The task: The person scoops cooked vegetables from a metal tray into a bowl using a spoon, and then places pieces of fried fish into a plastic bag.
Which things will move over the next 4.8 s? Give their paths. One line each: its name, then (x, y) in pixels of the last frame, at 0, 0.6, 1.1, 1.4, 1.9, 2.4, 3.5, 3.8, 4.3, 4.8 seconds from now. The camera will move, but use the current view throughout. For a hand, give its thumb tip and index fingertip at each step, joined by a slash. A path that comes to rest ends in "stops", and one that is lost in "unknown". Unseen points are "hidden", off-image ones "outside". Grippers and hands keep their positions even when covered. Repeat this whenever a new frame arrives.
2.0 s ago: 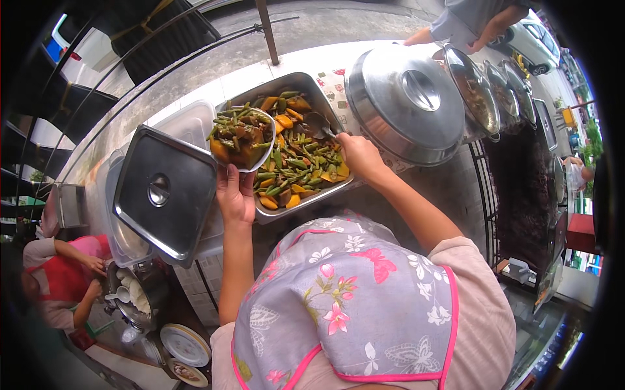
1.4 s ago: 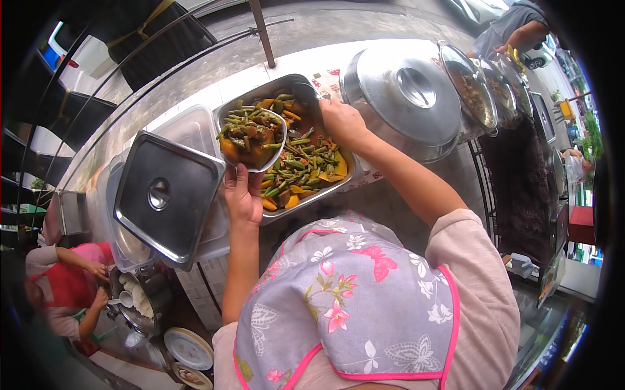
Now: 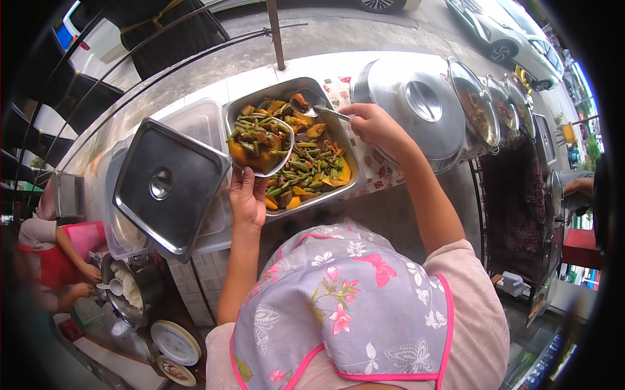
small white bowl of vegetables: (261, 145) (268, 139) (267, 137) (251, 134) (245, 137) (262, 131) (280, 127) (289, 124) (276, 113) (252, 123)
metal serving spoon: (321, 108) (293, 123) (326, 98) (323, 119) (323, 130) (325, 95) (319, 94) (332, 98) (336, 85) (343, 141)
left hand: (248, 169)/(243, 158) (255, 162)/(251, 149) (253, 161)/(248, 148) (238, 160)/(235, 150) (232, 165)/(228, 153) (249, 153)/(245, 144) (265, 145)/(262, 134) (273, 135)/(270, 123) (262, 124)/(261, 113) (241, 138)/(242, 126)
right hand: (356, 122)/(341, 115) (342, 158)/(327, 133) (360, 133)/(349, 114) (344, 124)/(343, 120) (343, 140)/(338, 134) (368, 111)/(352, 102) (354, 118)/(345, 99) (357, 136)/(353, 119) (356, 123)/(352, 106) (356, 163)/(355, 153)

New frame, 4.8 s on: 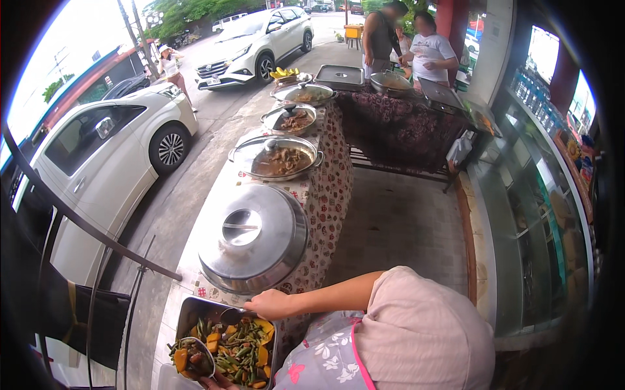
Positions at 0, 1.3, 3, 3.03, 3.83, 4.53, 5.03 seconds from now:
small white bowl of vegetables: (193, 359) outside outside hidden hidden hidden hidden
metal serving spoon: (239, 313) (234, 314) outside outside hidden hidden hidden
left hand: (199, 373)/(193, 364) outside outside outside unknown
right hand: (261, 312)/(253, 308) (256, 302)/(245, 303) outside outside unknown

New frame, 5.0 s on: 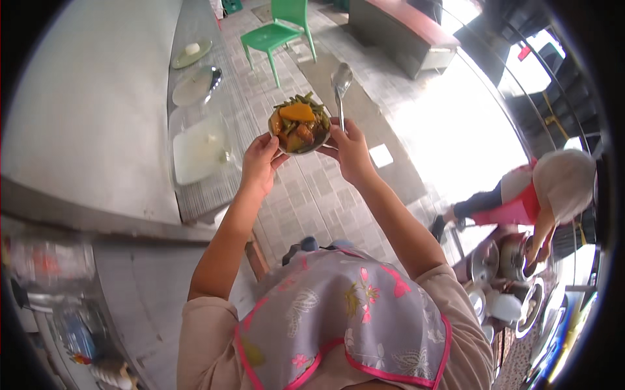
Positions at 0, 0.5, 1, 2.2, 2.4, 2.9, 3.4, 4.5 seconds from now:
small white bowl of vegetables: (300, 127) (244, 54) (203, 51) (193, 39) (193, 39) hidden hidden hidden
metal serving spoon: (340, 94) (258, 29) (252, 24) (249, 32) (250, 48) (255, 98) (313, 228) outside
left hand: (275, 137)/(277, 134) (232, 66)/(232, 66) (195, 59)/(195, 60) (190, 62)/(187, 63) (189, 48)/(183, 48) (299, 106)/(298, 106) (438, 186)/(437, 187) (435, 377)/(434, 377)
right hand: (333, 127)/(328, 122) (263, 44)/(261, 46) (260, 31)/(259, 34) (260, 30)/(260, 32) (258, 42)/(259, 44) (259, 90)/(258, 91) (303, 204)/(305, 206) outside

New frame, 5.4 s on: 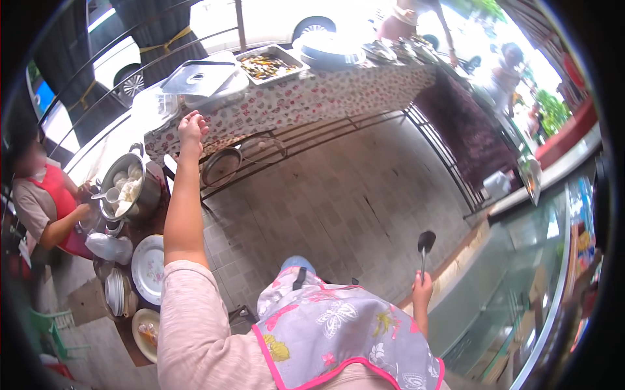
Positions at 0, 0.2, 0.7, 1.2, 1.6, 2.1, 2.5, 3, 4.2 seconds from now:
metal serving spoon: (424, 253) (413, 185) (398, 177) (398, 168) (411, 208) (411, 219) (425, 231) (478, 195) (522, 184)
rectangular steel tray lid: (198, 78) (198, 78) (198, 94) (238, 65) (261, 66) (273, 64) stops
left hand: (199, 114)/(197, 111) (193, 90)/(191, 88) (196, 88)/(189, 93) (236, 66)/(234, 63) (261, 67)/(258, 66) (283, 70)/(278, 65) (304, 49)/(298, 41) (384, 38)/(379, 29) (511, 167)/(510, 167)
right hand: (417, 275)/(416, 275) (416, 208)/(415, 207) (394, 188)/(393, 189) (400, 180)/(400, 183) (406, 218)/(405, 223) (403, 226)/(401, 231) (419, 236)/(417, 241) (472, 201)/(471, 202) (522, 189)/(522, 190)

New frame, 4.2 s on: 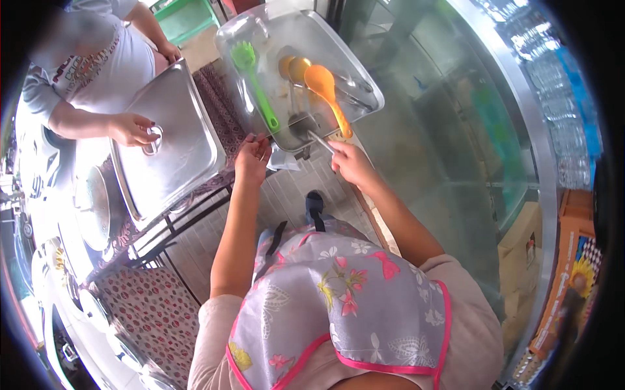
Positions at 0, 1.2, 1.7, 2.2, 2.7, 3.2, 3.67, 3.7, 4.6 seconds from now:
left hand: (256, 144)/(251, 133) (361, 258)/(366, 252) (426, 283)/(430, 282) (409, 324)/(413, 326) (398, 350)/(398, 344) (397, 361)/(401, 355) (399, 385)/(405, 378) (402, 388)/(408, 382) outside
right hand: (335, 153)/(330, 141) (355, 330)/(351, 327) (368, 376)/(370, 372) (355, 376)/(356, 374) outside outside outside outside outside

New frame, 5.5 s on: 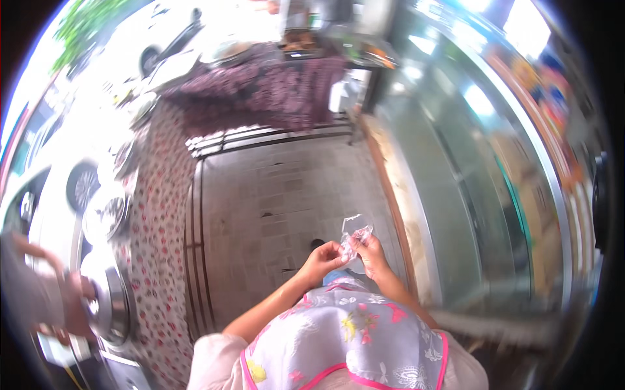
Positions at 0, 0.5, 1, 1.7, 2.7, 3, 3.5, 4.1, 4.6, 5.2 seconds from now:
small brown saucer: outside outside outside outside outside outside outside (391, 312) (343, 167) (313, 90)
clear plastic bag: (354, 237) (290, 168) (273, 252) outside outside outside outside (390, 315) (341, 175) (304, 99)
left hand: (346, 256)/(346, 252) (281, 174)/(280, 171) (260, 269)/(255, 262) outside outside outside outside (347, 335)/(346, 307) (310, 181)/(321, 170) (273, 95)/(283, 95)
right hand: (347, 243)/(349, 240) (307, 158)/(306, 158) (269, 231)/(267, 239) outside outside outside outside (372, 319)/(364, 314) (317, 154)/(316, 156) (273, 87)/(271, 93)

